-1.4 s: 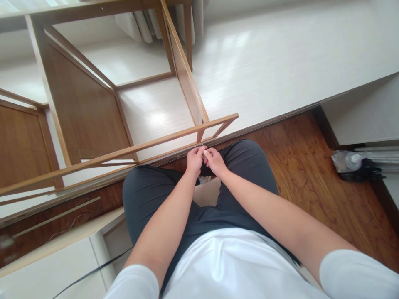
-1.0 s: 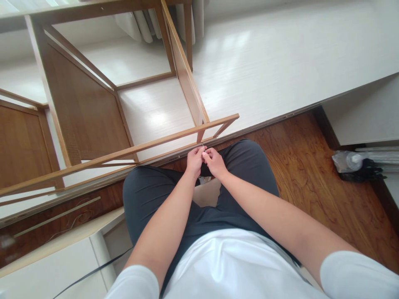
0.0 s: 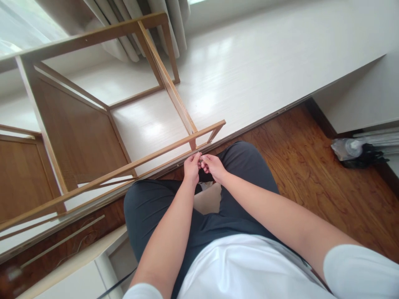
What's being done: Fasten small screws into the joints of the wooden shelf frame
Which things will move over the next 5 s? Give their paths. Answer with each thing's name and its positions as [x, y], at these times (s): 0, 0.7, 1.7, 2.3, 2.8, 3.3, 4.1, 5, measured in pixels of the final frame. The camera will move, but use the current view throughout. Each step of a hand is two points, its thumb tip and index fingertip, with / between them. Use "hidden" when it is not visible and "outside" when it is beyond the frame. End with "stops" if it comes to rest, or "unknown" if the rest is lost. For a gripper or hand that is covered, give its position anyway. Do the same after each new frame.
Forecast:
left hand: [202, 152]/[202, 154] [203, 153]/[202, 155] [202, 153]/[202, 154] [197, 151]/[200, 158] [193, 151]/[191, 145] stops

